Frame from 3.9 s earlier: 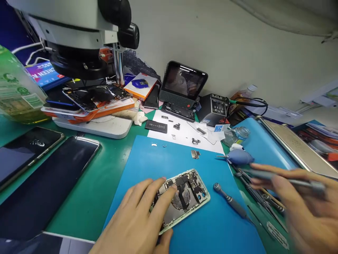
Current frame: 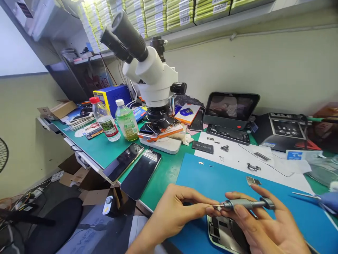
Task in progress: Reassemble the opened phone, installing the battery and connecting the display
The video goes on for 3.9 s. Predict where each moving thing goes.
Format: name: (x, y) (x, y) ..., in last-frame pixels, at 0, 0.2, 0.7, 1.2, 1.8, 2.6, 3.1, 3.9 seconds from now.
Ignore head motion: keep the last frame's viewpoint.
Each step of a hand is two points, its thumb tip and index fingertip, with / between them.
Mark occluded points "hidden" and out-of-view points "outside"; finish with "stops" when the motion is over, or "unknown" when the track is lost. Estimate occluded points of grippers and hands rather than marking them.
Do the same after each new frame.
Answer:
left hand: (218, 209)/(219, 204) (217, 211)/(221, 208) (216, 213)/(222, 208) (208, 206)/(217, 204) (210, 207)/(219, 206) (210, 210)/(217, 207) (212, 210)/(217, 208) (213, 211)/(218, 208)

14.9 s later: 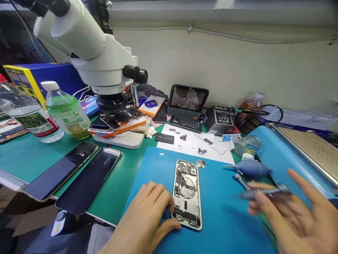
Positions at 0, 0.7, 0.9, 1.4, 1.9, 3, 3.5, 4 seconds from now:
dark gray screwdriver: (243, 183) (243, 183) (243, 183) (243, 183) (243, 183) (202, 200) (200, 200) (197, 202)
silver knurled screwdriver: (263, 193) (194, 159) (202, 179) (193, 185) (193, 190) (235, 185) stops
left hand: (177, 220)/(169, 214) (165, 195)/(161, 208) (156, 199)/(157, 198) (171, 201)/(177, 195) (168, 206)/(178, 195) (166, 216)/(175, 203) (164, 215)/(174, 204) (167, 212)/(174, 204)
right hand: (247, 182)/(266, 162) (190, 156)/(196, 152) (203, 168)/(208, 153) (195, 181)/(201, 160) (195, 182)/(199, 161) (189, 201)/(199, 179) (185, 195)/(192, 176) (194, 201)/(197, 185)

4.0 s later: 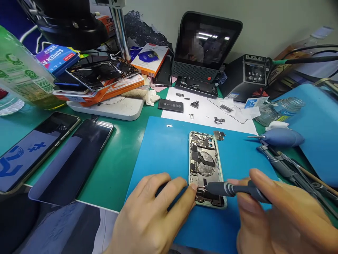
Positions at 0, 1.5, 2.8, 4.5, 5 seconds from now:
dark gray screwdriver: (232, 189) hidden (278, 168) (278, 168) hidden
silver knurled screwdriver: (277, 163) (234, 133) (227, 166) hidden hidden
left hand: (188, 200)/(195, 188) (182, 191)/(190, 196) (226, 207)/(228, 185) unknown
right hand: (230, 189)/(263, 179) (264, 137)/(261, 134) (277, 189)/(271, 146) unknown

